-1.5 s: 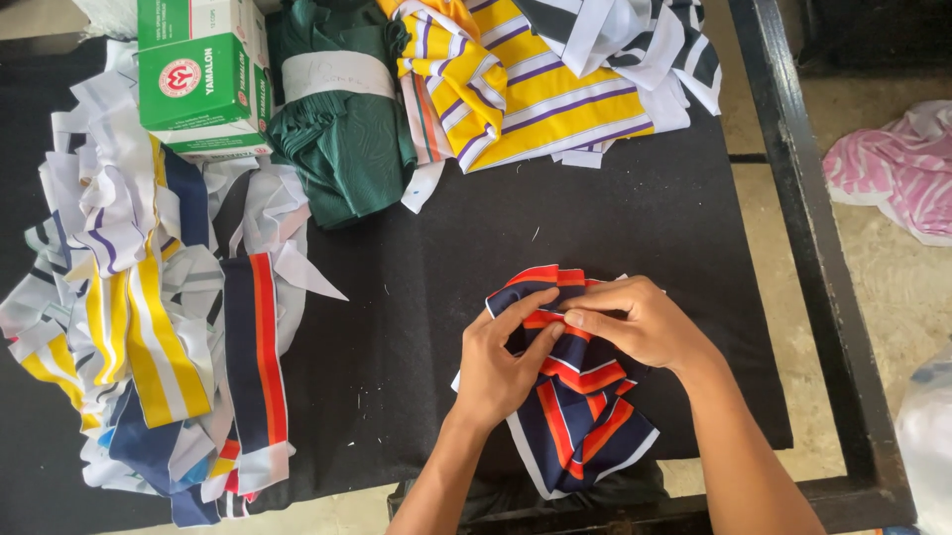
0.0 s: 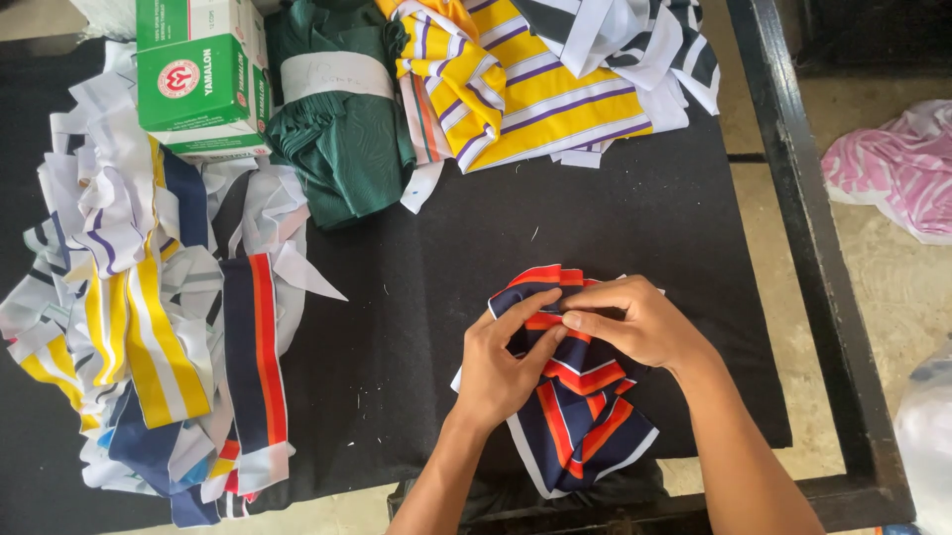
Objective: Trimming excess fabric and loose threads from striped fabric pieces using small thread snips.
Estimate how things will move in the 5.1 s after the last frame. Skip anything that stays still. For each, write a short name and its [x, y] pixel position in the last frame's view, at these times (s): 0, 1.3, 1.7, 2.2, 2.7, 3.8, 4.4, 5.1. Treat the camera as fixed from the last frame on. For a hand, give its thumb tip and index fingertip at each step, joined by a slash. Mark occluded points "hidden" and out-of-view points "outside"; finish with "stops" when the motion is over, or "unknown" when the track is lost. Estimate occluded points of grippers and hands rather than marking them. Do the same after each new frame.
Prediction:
navy fabric strip with red stripe: [544, 288] [547, 291] [547, 290] [547, 291] [548, 290] [546, 290] [546, 290] [564, 307]
left hand: [564, 327]/[558, 286] [569, 333]/[561, 286] [570, 336]/[561, 288] [568, 334]/[560, 285] [567, 333]/[559, 284] [570, 336]/[561, 282] [567, 332]/[559, 280] [540, 327]/[554, 289]
right hand: [568, 320]/[549, 319] [568, 320]/[549, 327] [569, 320]/[549, 325] [569, 319]/[549, 321] [570, 321]/[552, 319] [567, 321]/[550, 328] [564, 320]/[548, 325] [582, 301]/[572, 283]

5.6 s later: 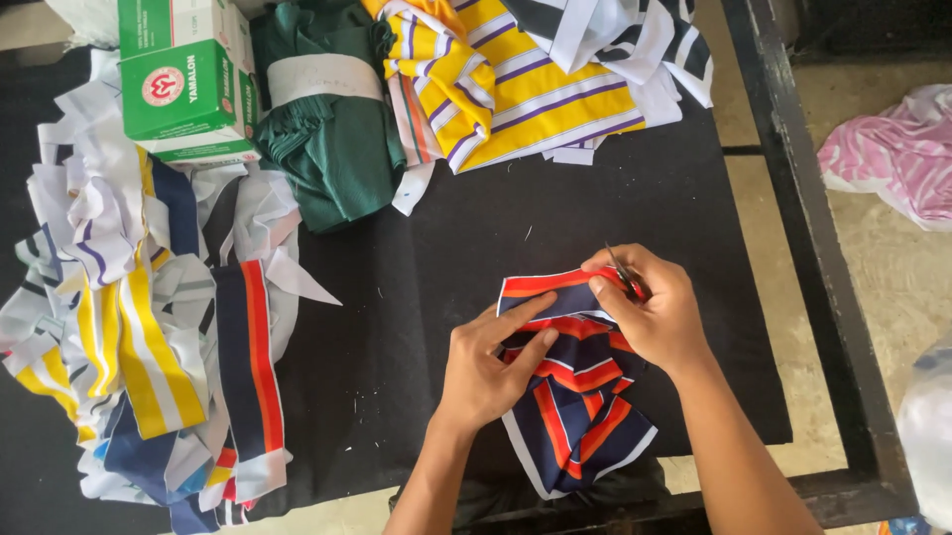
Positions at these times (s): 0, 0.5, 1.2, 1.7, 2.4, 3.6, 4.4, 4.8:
small thread snips with red and green handles: [626, 276] [613, 284] [578, 307] [591, 316] stops
left hand: [553, 332]/[553, 293] [546, 333]/[549, 300] [531, 326]/[534, 301] [530, 334]/[533, 307] [537, 334]/[542, 313] [533, 329]/[543, 307] [539, 344]/[547, 317] [545, 350]/[551, 319]
right hand: [595, 279]/[589, 272] [577, 274]/[571, 273] [566, 314]/[547, 299] [569, 329]/[559, 323] [568, 333]/[561, 333] [567, 330]/[562, 328] [568, 336]/[562, 338] [569, 338]/[562, 343]

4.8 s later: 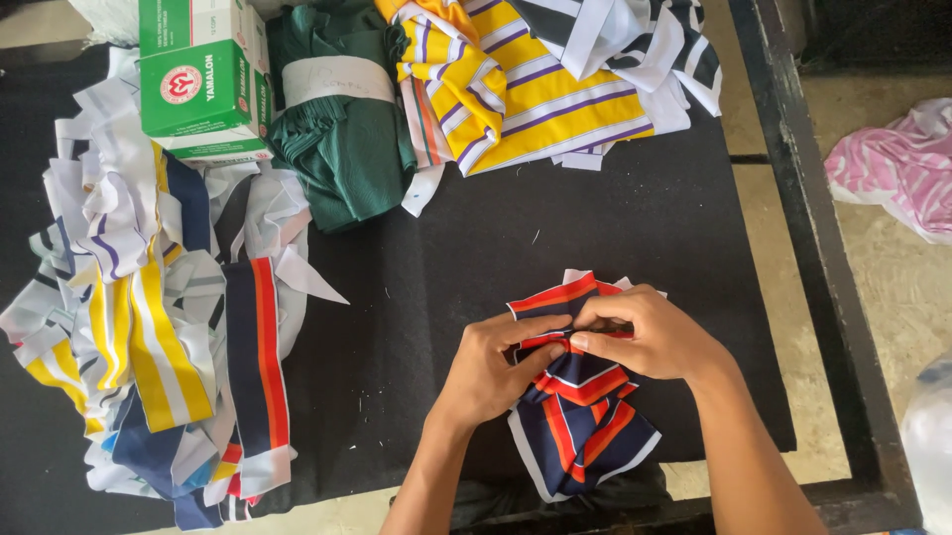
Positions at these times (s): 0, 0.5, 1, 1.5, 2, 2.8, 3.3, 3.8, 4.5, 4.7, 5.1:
left hand: [552, 352]/[559, 321] [557, 355]/[564, 321] [555, 356]/[564, 319] [557, 357]/[566, 323] [563, 357]/[572, 320] [565, 355]/[570, 312] stops
right hand: [576, 341]/[570, 345] [580, 337]/[571, 349] [577, 335]/[571, 346] [576, 339]/[574, 350] [578, 343]/[574, 351] [582, 342]/[577, 349] [580, 343]/[575, 349] [575, 344]/[571, 353] [578, 341]/[578, 350] [578, 343]/[580, 352] [578, 342]/[587, 356]

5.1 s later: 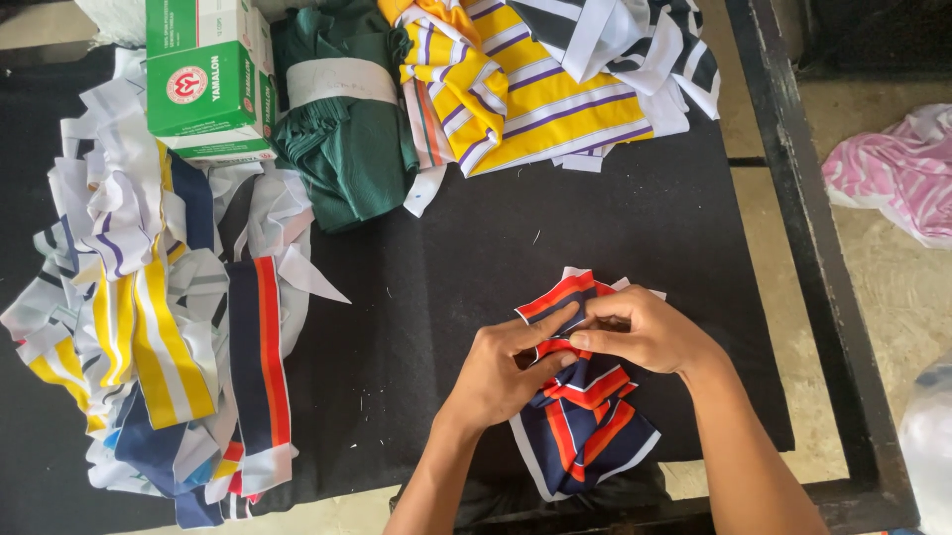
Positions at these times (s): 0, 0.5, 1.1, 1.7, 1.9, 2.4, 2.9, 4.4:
left hand: [569, 359]/[574, 307] [567, 358]/[569, 300] [568, 362]/[572, 300] [571, 363]/[576, 301] [570, 364]/[576, 301] [571, 362]/[577, 302] [573, 362]/[578, 302] [521, 333]/[525, 293]

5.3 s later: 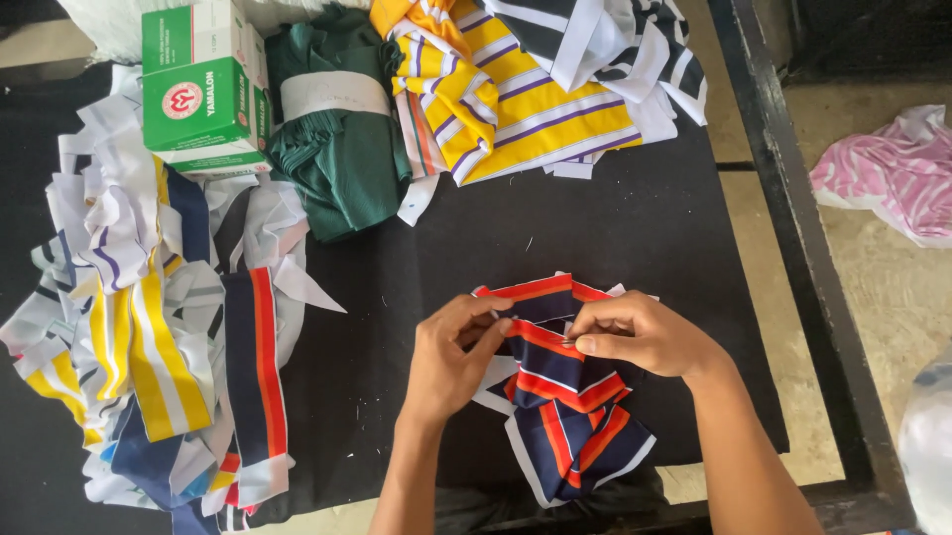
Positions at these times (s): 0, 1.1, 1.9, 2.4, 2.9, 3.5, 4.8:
left hand: [503, 324]/[509, 303] [545, 348]/[545, 304] [554, 354]/[558, 305] stops

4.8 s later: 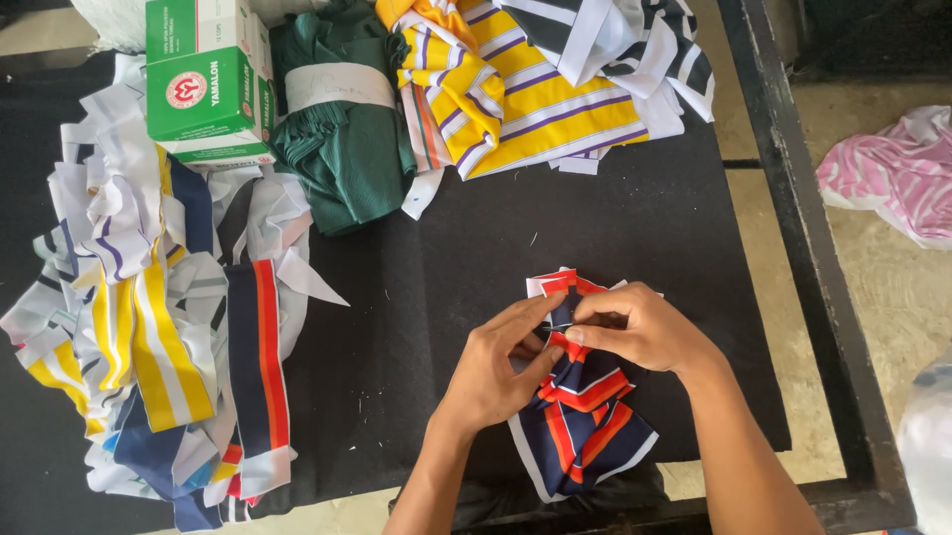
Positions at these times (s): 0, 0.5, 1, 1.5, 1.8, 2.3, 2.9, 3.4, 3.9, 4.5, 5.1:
small thread snips with red and green handles: [605, 321] [607, 322] [619, 318] [630, 260] [638, 274] [664, 270] [664, 270] [664, 270] hidden hidden hidden
navy fabric strip with red stripe: [564, 293] [565, 293] [561, 294] [553, 293] [569, 299] [495, 301] [564, 347] [570, 312] [596, 287] [582, 287] [546, 330]
left hand: [553, 352]/[562, 295] [554, 352]/[562, 295] [543, 346]/[547, 287] [491, 299]/[489, 289] [517, 303]/[525, 301] [404, 229]/[408, 227] [511, 306]/[539, 299] [556, 365]/[547, 329] [585, 337]/[580, 328] [560, 312]/[552, 301] [583, 365]/[542, 286]
right hand: [567, 336]/[561, 343] [568, 335]/[561, 343] [587, 331]/[581, 334] [630, 265]/[620, 244] [603, 283]/[596, 231] [567, 364]/[568, 364] [606, 381]/[589, 365] [595, 344]/[595, 291] [626, 312]/[632, 247] [596, 304]/[604, 259] [575, 329]/[569, 316]

